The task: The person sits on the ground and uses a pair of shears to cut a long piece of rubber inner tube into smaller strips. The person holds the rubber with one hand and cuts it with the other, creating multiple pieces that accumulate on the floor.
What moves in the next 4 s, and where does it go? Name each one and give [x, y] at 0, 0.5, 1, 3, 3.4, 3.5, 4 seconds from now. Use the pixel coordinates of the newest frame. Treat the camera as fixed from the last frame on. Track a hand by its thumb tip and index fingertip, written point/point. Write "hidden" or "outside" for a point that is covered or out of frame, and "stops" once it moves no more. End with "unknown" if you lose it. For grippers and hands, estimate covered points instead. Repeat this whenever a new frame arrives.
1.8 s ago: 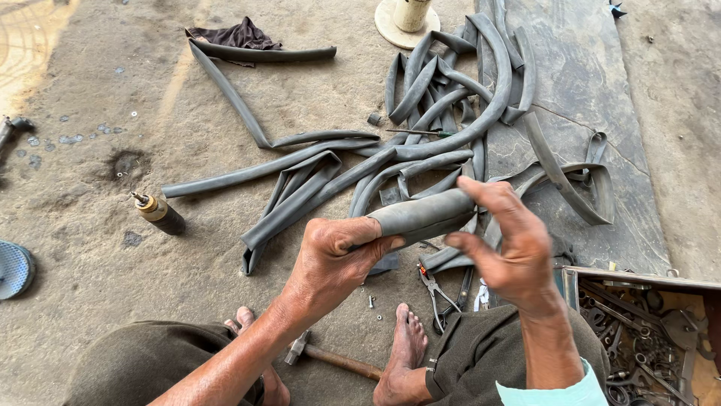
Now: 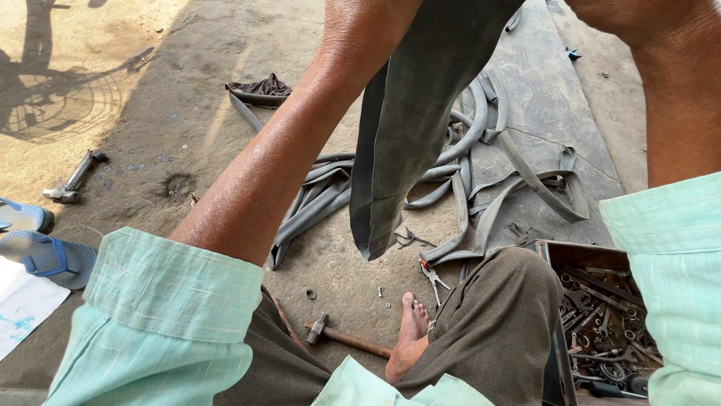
wide flat rubber inner tube piece with yellow lettering: hidden [427, 114] [446, 104] [564, 113] [492, 107] [427, 114] [371, 151]

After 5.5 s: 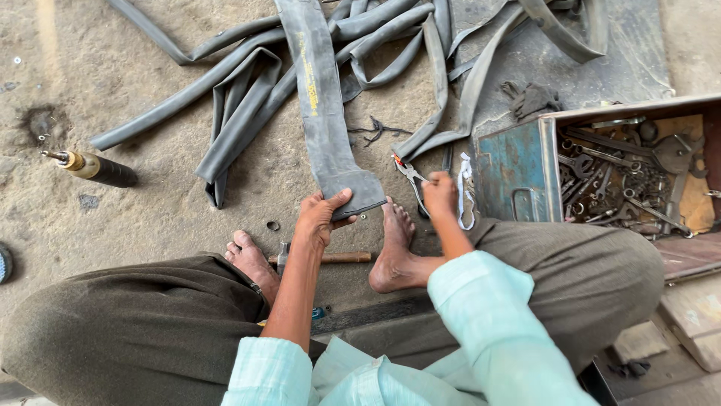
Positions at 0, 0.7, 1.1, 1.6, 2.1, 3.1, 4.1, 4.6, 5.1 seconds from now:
wide flat rubber inner tube piece with yellow lettering: [321, 107] [321, 94] [314, 94] [300, 62] [289, 77] [288, 76] [295, 84] stops
large black-handled shears: [444, 175] [444, 175] [444, 175] [444, 199] [440, 195] [371, 238] [360, 209] stops
metal pliers with red tip: [411, 176] [411, 176] [411, 176] [411, 206] [408, 202] [382, 173] stops
left hand: [348, 190]/[346, 192] [342, 180]/[341, 182] [334, 170]/[332, 170] [320, 82]/[324, 82] [320, 117]/[324, 120] [329, 120]/[331, 116] [336, 138]/[339, 135] [337, 145]/[336, 135] [336, 146]/[336, 135]
right hand: [424, 183]/[428, 173] [432, 208]/[436, 203] [451, 190]/[451, 192] [426, 222]/[441, 217] [437, 208]/[444, 205] [384, 291]/[369, 260] [357, 253]/[360, 234] stops

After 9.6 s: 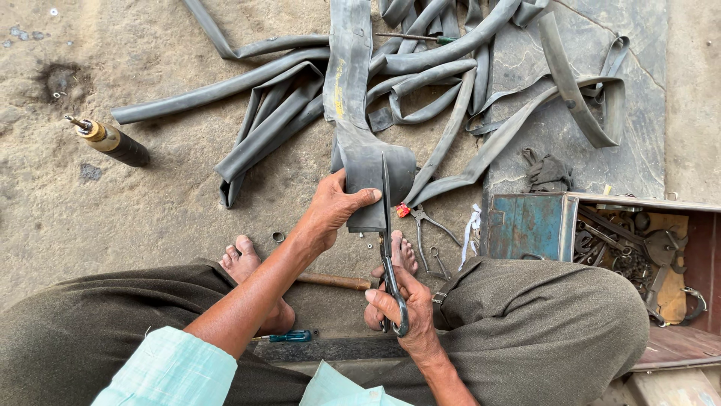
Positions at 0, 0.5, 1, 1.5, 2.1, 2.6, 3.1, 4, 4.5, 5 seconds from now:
wide flat rubber inner tube piece with yellow lettering: [349, 113] [350, 121] [350, 122] [350, 121] [363, 106] [375, 89] [406, 95] [428, 80] [408, 96] [393, 112]
large black-handled shears: [386, 250] [387, 250] [380, 249] [383, 248] [392, 296] [396, 272] [402, 250] [427, 241] [418, 250] [409, 264]
left hand: [378, 192]/[372, 173] [349, 172]/[338, 159] [351, 176]/[341, 168] [356, 175]/[348, 171] [353, 103]/[355, 102] [363, 87]/[365, 59] [392, 111]/[390, 77] [406, 90]/[410, 78] [392, 98]/[395, 57] [379, 113]/[383, 82]
right hand: [372, 294]/[374, 275] [370, 292]/[373, 276] [365, 294]/[369, 276] [367, 294]/[370, 275] [398, 338]/[374, 316] [395, 331]/[381, 279] [391, 308]/[384, 255] [414, 316]/[407, 234] [410, 316]/[400, 255] [408, 327]/[398, 276]

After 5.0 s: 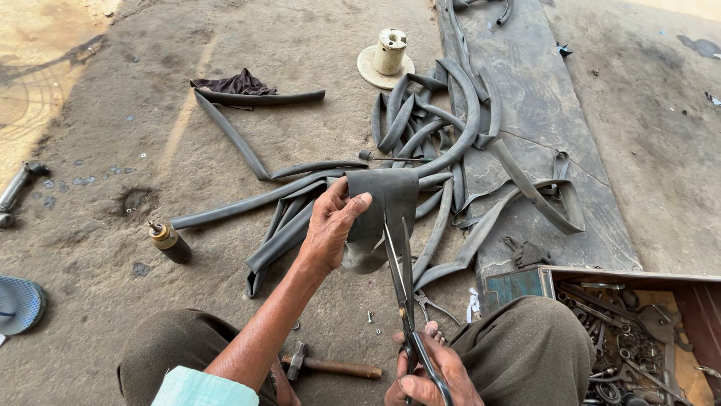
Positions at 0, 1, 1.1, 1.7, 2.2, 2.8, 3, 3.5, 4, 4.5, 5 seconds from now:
wide flat rubber inner tube piece with yellow lettering: [380, 197] [380, 206] [381, 200] [380, 199] [379, 196] [379, 198] [379, 201] [377, 201] [369, 199] [373, 202] [363, 209]
large black-handled shears: [408, 321] [404, 297] [406, 296] [398, 277] [395, 270] [393, 271] [394, 273] [392, 274] [388, 281] [390, 274] [385, 283]
left hand: [370, 197]/[372, 181] [376, 190]/[381, 192] [380, 192]/[382, 187] [381, 212]/[382, 184] [382, 218]/[377, 190] [381, 222]/[380, 189] [380, 222]/[380, 189] [376, 221]/[378, 190] [373, 207]/[373, 182] [377, 214]/[374, 188] [368, 196]/[372, 181]
right hand: [412, 374]/[402, 339] [397, 346]/[396, 308] [398, 347]/[396, 308] [388, 332]/[385, 292] [380, 324]/[381, 284] [380, 322]/[381, 286] [379, 322]/[381, 288] [373, 324]/[382, 293] [372, 333]/[378, 297] [373, 327]/[378, 292] [366, 333]/[375, 302]

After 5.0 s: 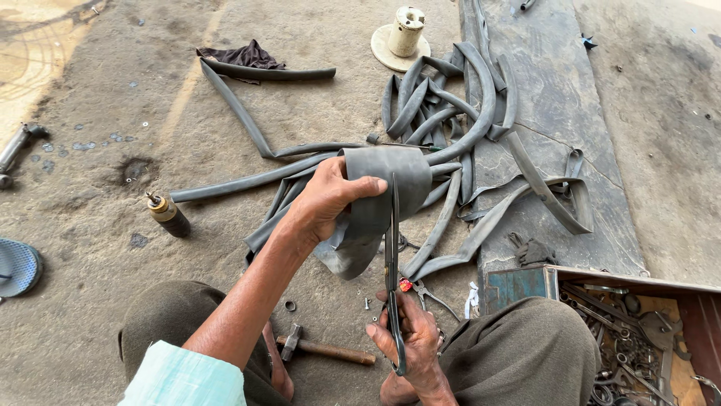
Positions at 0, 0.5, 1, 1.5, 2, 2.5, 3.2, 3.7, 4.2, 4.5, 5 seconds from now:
wide flat rubber inner tube piece with yellow lettering: [377, 201] [386, 199] [379, 210] [384, 201] [380, 204] [384, 200] [379, 212] [382, 209] [376, 216] [374, 212] [378, 220]
left hand: [385, 187]/[388, 172] [392, 207]/[394, 181] [387, 198]/[389, 178] [390, 207]/[392, 183] [387, 207]/[392, 184] [389, 205]/[389, 175] [387, 201]/[391, 183] [393, 208]/[395, 180] [388, 203]/[391, 182] [388, 199]/[391, 177] [390, 212]/[392, 188]

